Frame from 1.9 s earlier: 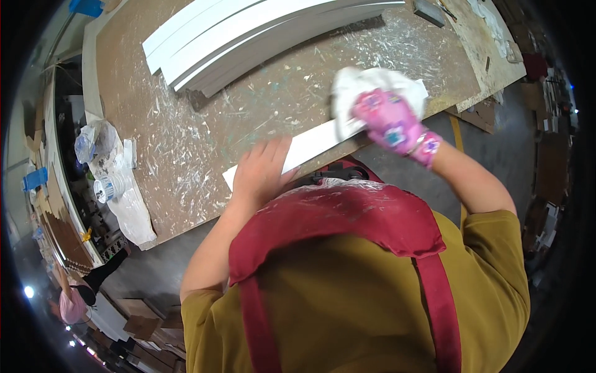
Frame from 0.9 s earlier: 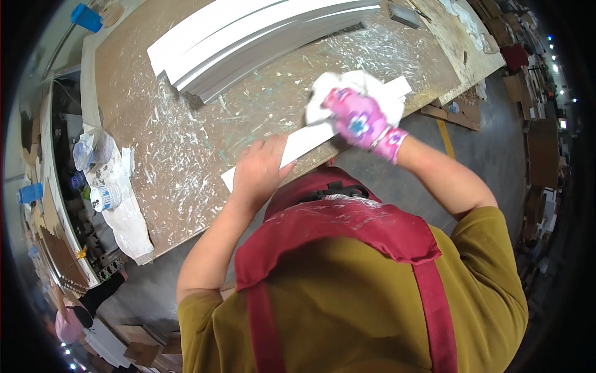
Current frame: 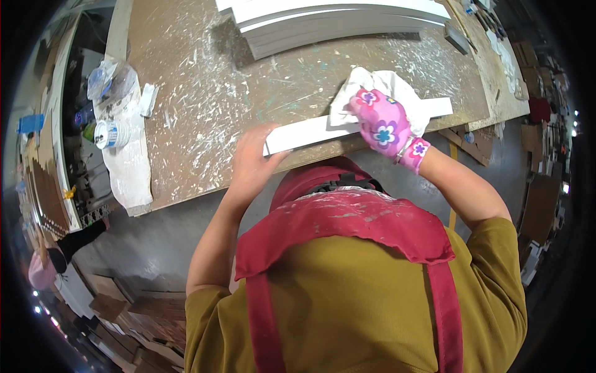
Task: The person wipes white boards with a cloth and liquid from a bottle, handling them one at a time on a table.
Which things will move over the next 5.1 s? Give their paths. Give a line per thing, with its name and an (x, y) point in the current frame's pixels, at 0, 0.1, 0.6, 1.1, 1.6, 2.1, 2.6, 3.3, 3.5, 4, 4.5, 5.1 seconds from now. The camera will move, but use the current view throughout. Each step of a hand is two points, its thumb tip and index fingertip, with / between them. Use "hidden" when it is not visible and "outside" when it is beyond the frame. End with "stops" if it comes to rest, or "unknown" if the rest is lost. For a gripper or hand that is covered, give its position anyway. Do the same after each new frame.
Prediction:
white cloth rag: (377, 98) (338, 98) (310, 101) (322, 108) (381, 99) (392, 101) (406, 91) (397, 83) (407, 78) (333, 108) (460, 92) (443, 55)
long white board: (354, 122) (362, 121) (375, 117) (379, 117) (351, 125) (355, 127) (360, 124) (359, 122) (359, 122) (395, 117) (360, 121) (355, 126)
left hand: (284, 152)/(275, 128) (286, 151)/(277, 128) (285, 155)/(280, 132) (285, 153)/(278, 129) (287, 155)/(277, 129) (285, 153)/(279, 129) (281, 155)/(277, 130) (279, 155)/(272, 131) (280, 152)/(274, 129) (282, 154)/(275, 132) (279, 157)/(271, 124) (244, 38)/(225, 17)
right hand: (356, 117)/(350, 109) (313, 128)/(306, 122) (298, 140)/(285, 133) (323, 146)/(310, 144) (371, 134)/(366, 136) (369, 144)/(366, 142) (391, 120)/(378, 111) (391, 99)/(385, 89) (400, 104)/(394, 89) (329, 135)/(316, 122) (467, 77)/(464, 66) (452, 38)/(441, 20)

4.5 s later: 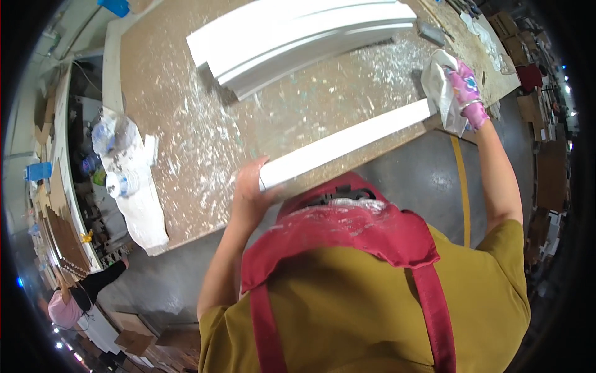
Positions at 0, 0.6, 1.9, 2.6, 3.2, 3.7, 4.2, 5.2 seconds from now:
white cloth rag: (441, 89) (416, 56) (394, 63) (342, 76) (446, 61) (443, 39) (440, 43) (463, 47)
long white board: hidden (309, 34) (343, 89) (356, 82) (377, 74) (386, 70) stops
left hand: (277, 188)/(264, 160) (224, 88)/(203, 71) (287, 125)/(282, 96) (287, 123)/(281, 95) (338, 95)/(338, 71) (440, 26)/(434, 20) (437, 8)/(436, 6) (446, 25)/(428, 20)
right hand: (445, 72)/(440, 61) (421, 36)/(408, 20) (379, 77)/(368, 72) (323, 92)/(321, 95) (459, 52)/(452, 44) (457, 55)/(448, 40) (448, 49)/(438, 41) (459, 41)/(462, 34)

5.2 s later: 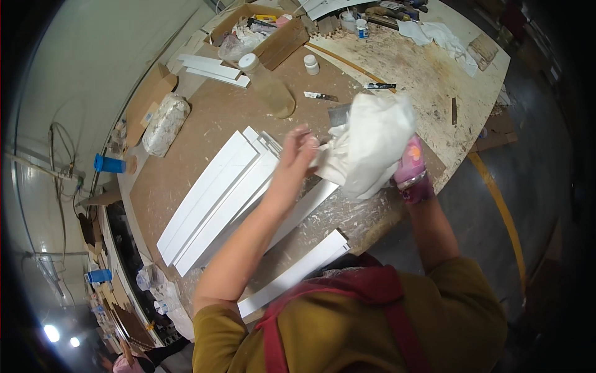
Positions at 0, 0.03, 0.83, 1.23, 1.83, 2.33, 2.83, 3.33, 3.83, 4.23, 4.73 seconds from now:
white cloth rag: (371, 143) (370, 145) (348, 145) (333, 81) (307, 64) (367, 136) (361, 134) (357, 123) (407, 151) (272, 223) (296, 218)
long white board: (298, 213) (298, 213) (298, 213) (298, 213) (298, 213) (298, 213) (298, 213) (298, 213) (298, 213) (298, 213) (273, 234)
clear plastic bottle with white cap: (268, 87) (268, 87) (268, 87) (268, 87) (298, 97) (307, 102) (299, 104) (283, 108) (274, 131) hidden hidden
left hand: (320, 145)/(313, 134) (323, 140)/(311, 127) (325, 95)/(346, 108) (240, 83)/(232, 74) (309, 102)/(301, 74) (299, 107)/(315, 86) (292, 108)/(308, 91) (293, 95)/(286, 71) (238, 116)/(218, 80) (234, 279)/(224, 266) (241, 268)/(232, 255)
right hand: (363, 135)/(368, 117) (365, 138)/(369, 118) (382, 138)/(371, 90) (356, 75)/(335, 67) (317, 90)/(326, 54) (386, 134)/(369, 123) (388, 117)/(367, 112) (386, 101)/(365, 103) (429, 146)/(415, 140) (301, 231)/(285, 208) (297, 224)/(293, 213)

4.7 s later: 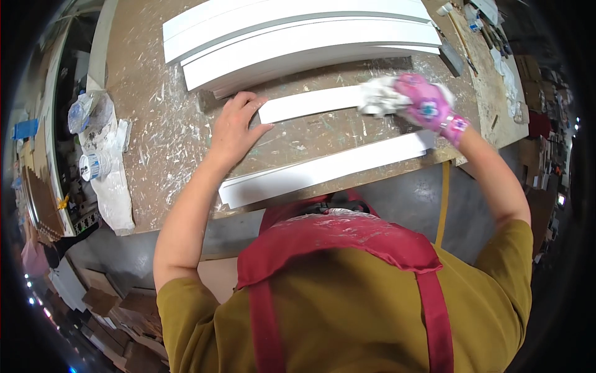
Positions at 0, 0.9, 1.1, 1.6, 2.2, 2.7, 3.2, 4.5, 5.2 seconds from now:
white cloth rag: (391, 96) (398, 92) (365, 87) (432, 91) (349, 78) (405, 77) (399, 70) (418, 107) (278, 4)
long white board: (340, 99) (336, 100) (330, 101) (342, 96) (335, 96) (330, 96) (327, 96) (350, 155) (339, 167)
left hand: (268, 125)/(263, 101) (255, 130)/(256, 105) (260, 129)/(258, 104) (264, 126)/(259, 103) (255, 117)/(262, 137) (248, 121)/(256, 135) (248, 124)/(254, 137) (306, 183)/(313, 154) (263, 57)/(245, 18)
right hand: (390, 103)/(389, 90) (402, 84)/(393, 84) (365, 96)/(358, 95) (438, 86)/(438, 78) (355, 84)/(350, 76) (410, 81)/(407, 67) (405, 75)/(398, 65) (426, 131)/(429, 108) (285, 17)/outside

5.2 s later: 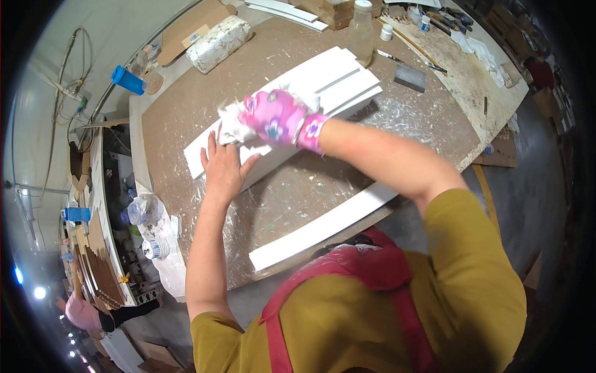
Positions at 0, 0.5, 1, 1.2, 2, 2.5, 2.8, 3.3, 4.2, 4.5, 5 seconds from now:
white cloth rag: (247, 119) (422, 71) (424, 97) (445, 111) (412, 111) (353, 152) (311, 178) (308, 179) (396, 125) (399, 123) (395, 126)
long white board: (275, 91) (275, 91) (262, 86) (297, 84) (354, 157) (353, 158) (366, 149) (364, 149) (349, 161) stops
left hand: (255, 158)/(233, 133) (234, 154)/(213, 119) (208, 122)/(201, 116) (217, 136)/(212, 126) (299, 195)/(292, 172) (299, 195)/(282, 163) (297, 194)/(283, 161) (295, 195)/(286, 163) (318, 183)/(309, 171) stops
right hand: (255, 128)/(249, 112) (427, 70)/(423, 61) (431, 96)/(428, 83) (453, 110)/(451, 97) (421, 126)/(409, 107) (358, 160)/(353, 155) (329, 186)/(319, 174) (318, 177)/(320, 175) (419, 131)/(403, 115) (419, 133)/(404, 118) (415, 135)/(402, 118)

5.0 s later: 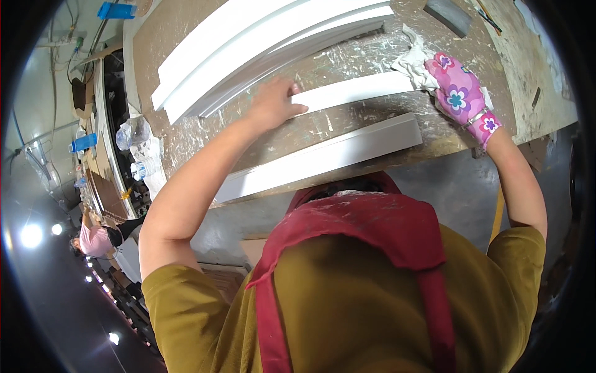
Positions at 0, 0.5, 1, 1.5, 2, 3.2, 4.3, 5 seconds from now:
white cloth rag: (417, 67) (416, 65) (415, 64) (425, 65) (288, 101) (454, 47) (483, 60) (484, 89)
long white board: (345, 92) (351, 90) (351, 91) (340, 93) (396, 74) (364, 82) (388, 79) (348, 127)
left hand: (305, 110)/(294, 97) (320, 107)/(310, 90) (337, 98)/(327, 84) (277, 130)/(268, 106) (291, 130)/(280, 99) (303, 129)/(254, 71) (285, 103)/(296, 116) (206, 181)/(219, 182)
right hand: (442, 88)/(429, 61) (440, 91)/(428, 61) (439, 91)/(427, 61) (446, 89)/(436, 60) (351, 107)/(333, 78) (465, 77)/(463, 51) (485, 72)/(484, 53) (493, 96)/(493, 73)

